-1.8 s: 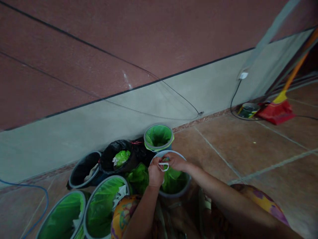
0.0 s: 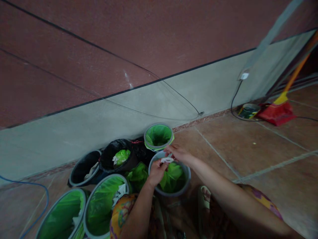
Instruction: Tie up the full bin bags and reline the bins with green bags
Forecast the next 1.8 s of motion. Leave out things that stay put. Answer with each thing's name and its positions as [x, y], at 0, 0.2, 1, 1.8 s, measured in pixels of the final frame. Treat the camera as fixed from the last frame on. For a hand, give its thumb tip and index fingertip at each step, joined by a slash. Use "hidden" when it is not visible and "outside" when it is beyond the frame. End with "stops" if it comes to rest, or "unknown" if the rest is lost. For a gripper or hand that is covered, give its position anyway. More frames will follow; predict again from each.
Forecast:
right hand: [167, 148]/[164, 154] [167, 161]/[161, 162] [169, 167]/[169, 169] [167, 163]/[166, 167]

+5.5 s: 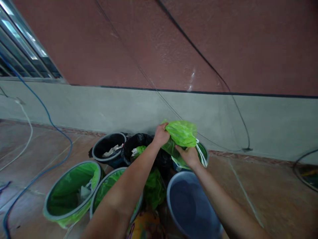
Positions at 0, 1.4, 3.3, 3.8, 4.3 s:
full green bag with white drawstring: [181, 137] [161, 148] [162, 145] stops
left hand: [169, 131]/[173, 130] [148, 149]/[149, 145] [163, 194]/[156, 180] [156, 194]/[153, 187] [168, 186]/[169, 182]
right hand: [175, 146]/[178, 141] [161, 155]/[163, 151] [171, 161]/[171, 160] unknown

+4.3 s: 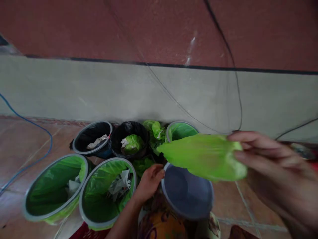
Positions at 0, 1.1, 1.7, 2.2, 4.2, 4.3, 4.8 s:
empty green bin liner: hidden [212, 198] [224, 195] [226, 204] [227, 225] [223, 218] [221, 233]
left hand: [163, 175]/[164, 169] [171, 158]/[173, 157] [204, 167]/[206, 163] [206, 172]/[215, 169] [187, 166]/[188, 163] [181, 161]/[183, 158] [207, 175]/[212, 169]

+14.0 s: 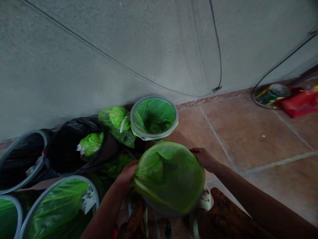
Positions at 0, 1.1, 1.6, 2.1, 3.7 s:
left hand: [145, 166]/[147, 166] [146, 197]/[149, 189] [152, 206]/[154, 204] [158, 219]/[158, 207] [146, 168]/[139, 159]

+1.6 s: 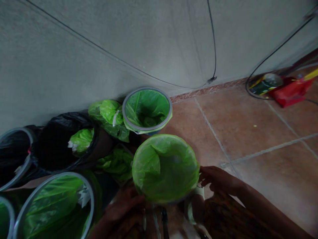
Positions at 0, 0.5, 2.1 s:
left hand: [146, 197]/[149, 195] [152, 208]/[153, 197] [139, 162]/[133, 153]
right hand: [198, 168]/[195, 177] [197, 183]/[198, 186] [190, 144]/[190, 138]

